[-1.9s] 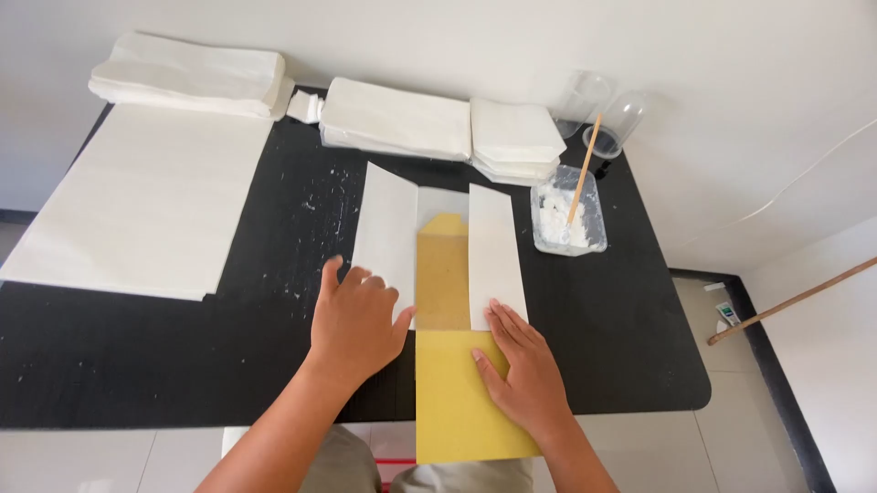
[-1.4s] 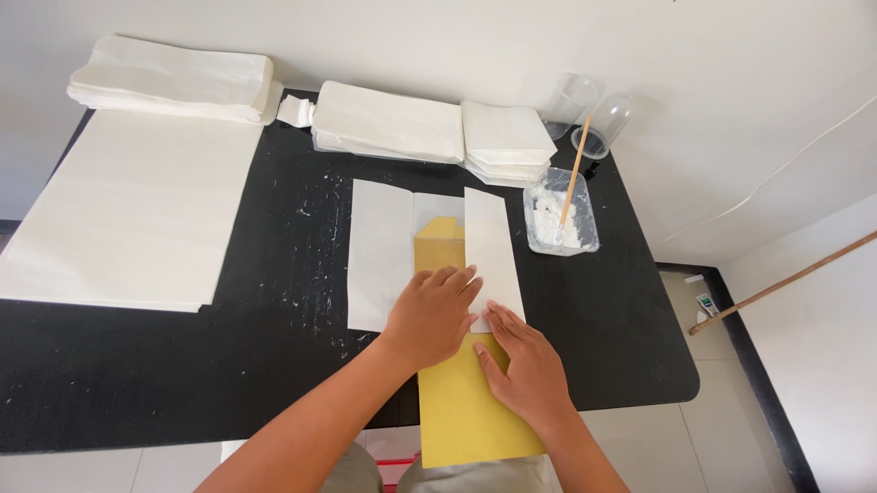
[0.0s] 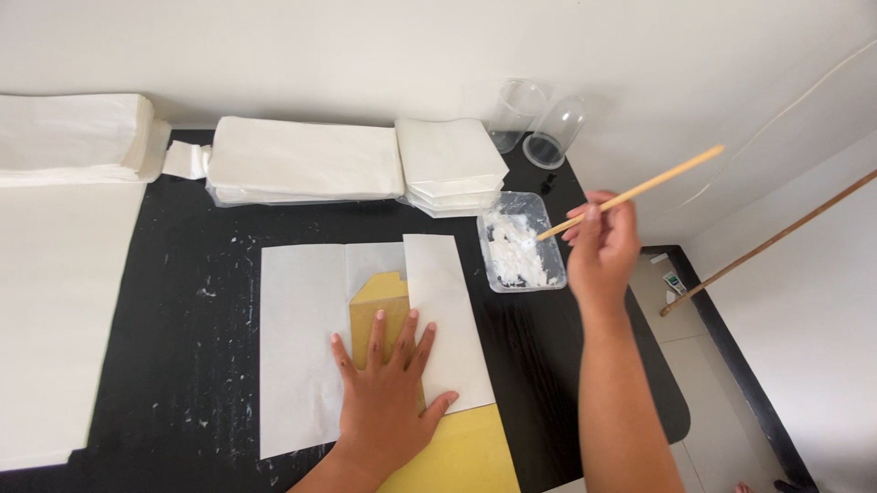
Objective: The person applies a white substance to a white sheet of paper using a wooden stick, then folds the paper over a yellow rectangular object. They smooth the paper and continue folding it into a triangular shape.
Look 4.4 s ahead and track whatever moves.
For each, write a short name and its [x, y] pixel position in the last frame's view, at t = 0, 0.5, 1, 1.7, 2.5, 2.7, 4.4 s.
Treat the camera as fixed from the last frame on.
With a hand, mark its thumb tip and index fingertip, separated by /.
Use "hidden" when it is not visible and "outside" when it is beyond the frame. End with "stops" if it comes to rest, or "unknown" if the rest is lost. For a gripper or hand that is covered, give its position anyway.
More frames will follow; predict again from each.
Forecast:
wooden glue brush: [623, 197] [636, 220] [628, 217] [616, 243] [375, 333] [371, 344] [365, 364]
left hand: [455, 392]/[431, 325] [455, 393]/[432, 325] [454, 392]/[431, 325] [451, 378]/[405, 323] [435, 368]/[411, 312] [436, 365]/[407, 313] [399, 361]/[400, 328]
right hand: [596, 207]/[587, 199] [605, 227]/[600, 215] [596, 227]/[597, 224] [601, 246]/[610, 229] [339, 356]/[341, 340] [340, 368]/[342, 350] [329, 391]/[326, 369]

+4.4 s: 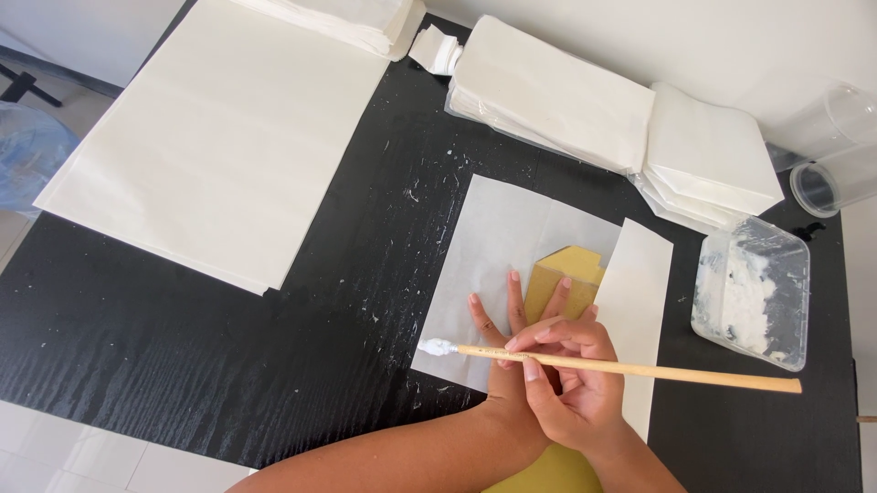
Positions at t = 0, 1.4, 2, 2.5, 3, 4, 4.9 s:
wooden glue brush: [611, 367] [599, 374] [614, 365] [617, 362] [617, 363] [605, 318] [613, 317]
left hand: [556, 349]/[568, 315] [592, 463]/[591, 445] [526, 394]/[523, 383] [729, 441]/[734, 433] [585, 353]/[594, 303] [577, 364]/[575, 291] [579, 366]/[575, 290]
right hand: [524, 361]/[538, 339] [517, 372]/[526, 350] [527, 360]/[540, 342] [531, 355]/[546, 339] [529, 356]/[541, 338] [530, 320]/[543, 316] [537, 316]/[551, 312]

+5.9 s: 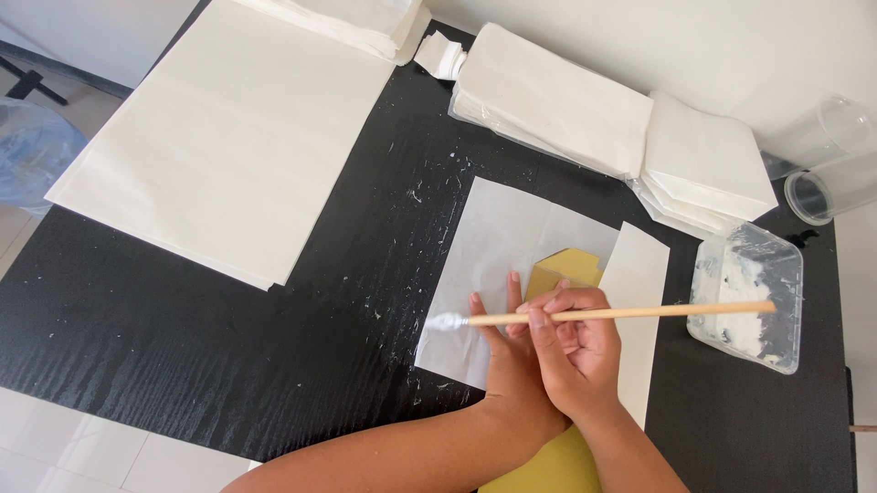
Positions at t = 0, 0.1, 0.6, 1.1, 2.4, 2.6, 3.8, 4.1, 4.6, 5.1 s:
wooden glue brush: [600, 314] [592, 314] [599, 316] [608, 312] [594, 298] [596, 298] [597, 289] [600, 285] [588, 281] [630, 295]
left hand: [578, 367]/[572, 293] [580, 364]/[566, 288] [577, 365]/[570, 290] [587, 379]/[584, 301] [592, 381]/[575, 299] [592, 382]/[570, 300] [593, 382]/[573, 299] [590, 384]/[571, 302] [594, 382]/[573, 299] [598, 386]/[579, 306]
right hand: [535, 315]/[547, 311] [531, 320]/[543, 318] [534, 318]/[546, 315] [553, 315]/[566, 309] [549, 297]/[565, 303] [548, 296]/[562, 297] [549, 284]/[562, 285] [550, 279]/[563, 280] [549, 274]/[557, 286] [591, 279]/[592, 285]

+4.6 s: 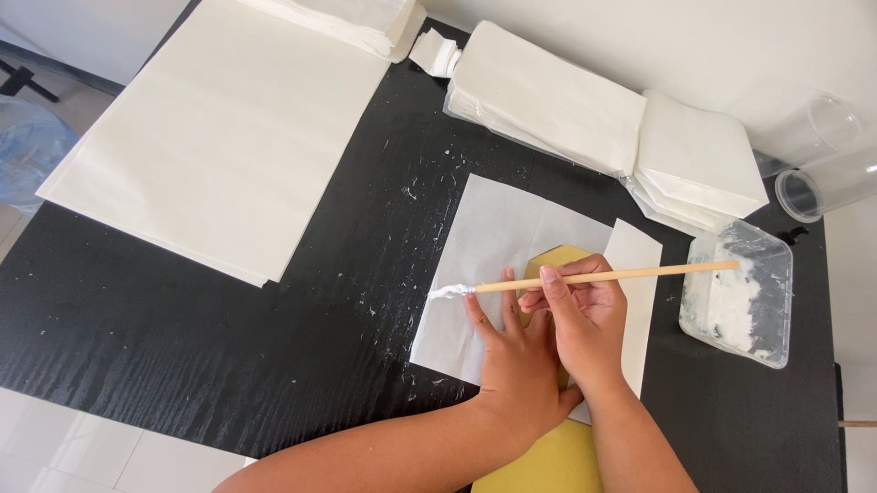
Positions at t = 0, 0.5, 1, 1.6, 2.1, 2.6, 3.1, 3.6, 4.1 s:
wooden glue brush: [584, 278] [625, 292] [586, 192] [575, 201] [584, 196] [597, 193] [585, 197] [596, 188] [605, 188]
right hand: [545, 271]/[553, 283] [587, 275]/[588, 281] [542, 208]/[555, 189] [519, 228]/[536, 203] [528, 217]/[544, 200] [536, 210]/[553, 194] [528, 218]/[545, 199] [530, 209]/[549, 190] [536, 206]/[555, 191]

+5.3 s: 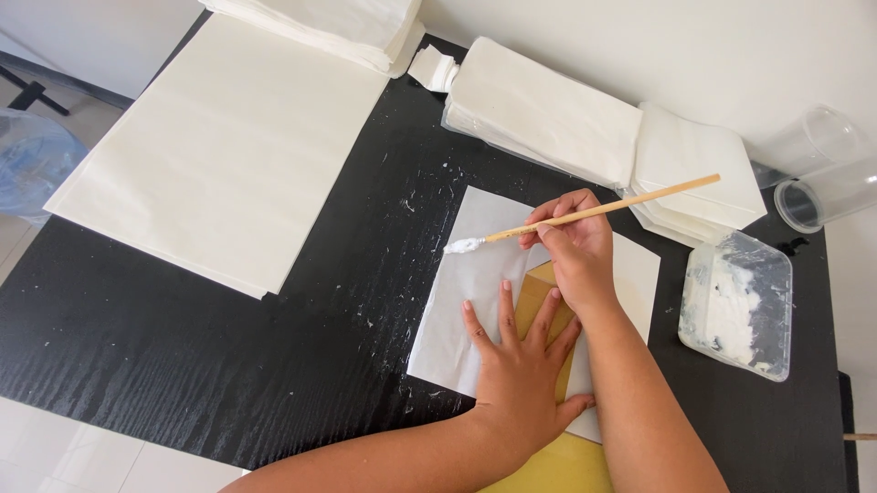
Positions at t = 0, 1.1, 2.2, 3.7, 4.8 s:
wooden glue brush: [582, 214] [657, 209] [552, 256] [548, 250] [553, 258]
right hand: [540, 224]/[556, 220] [595, 199]/[582, 193] [540, 262]/[523, 255] [535, 255]/[520, 244] [531, 260]/[524, 261]

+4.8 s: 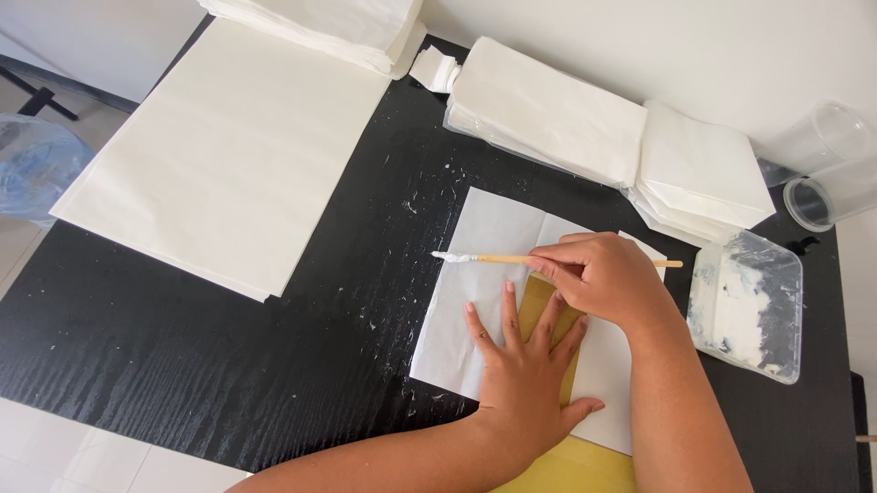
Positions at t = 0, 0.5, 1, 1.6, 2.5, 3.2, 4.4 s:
wooden glue brush: [558, 260] [562, 253] [558, 252] [569, 240] [597, 223] [598, 222] [563, 232]
right hand: [535, 262]/[529, 263] [542, 253]/[535, 252] [538, 255]/[529, 248] [542, 241]/[538, 233] [579, 223]/[553, 223] [574, 220]/[554, 221] [553, 236]/[533, 223]

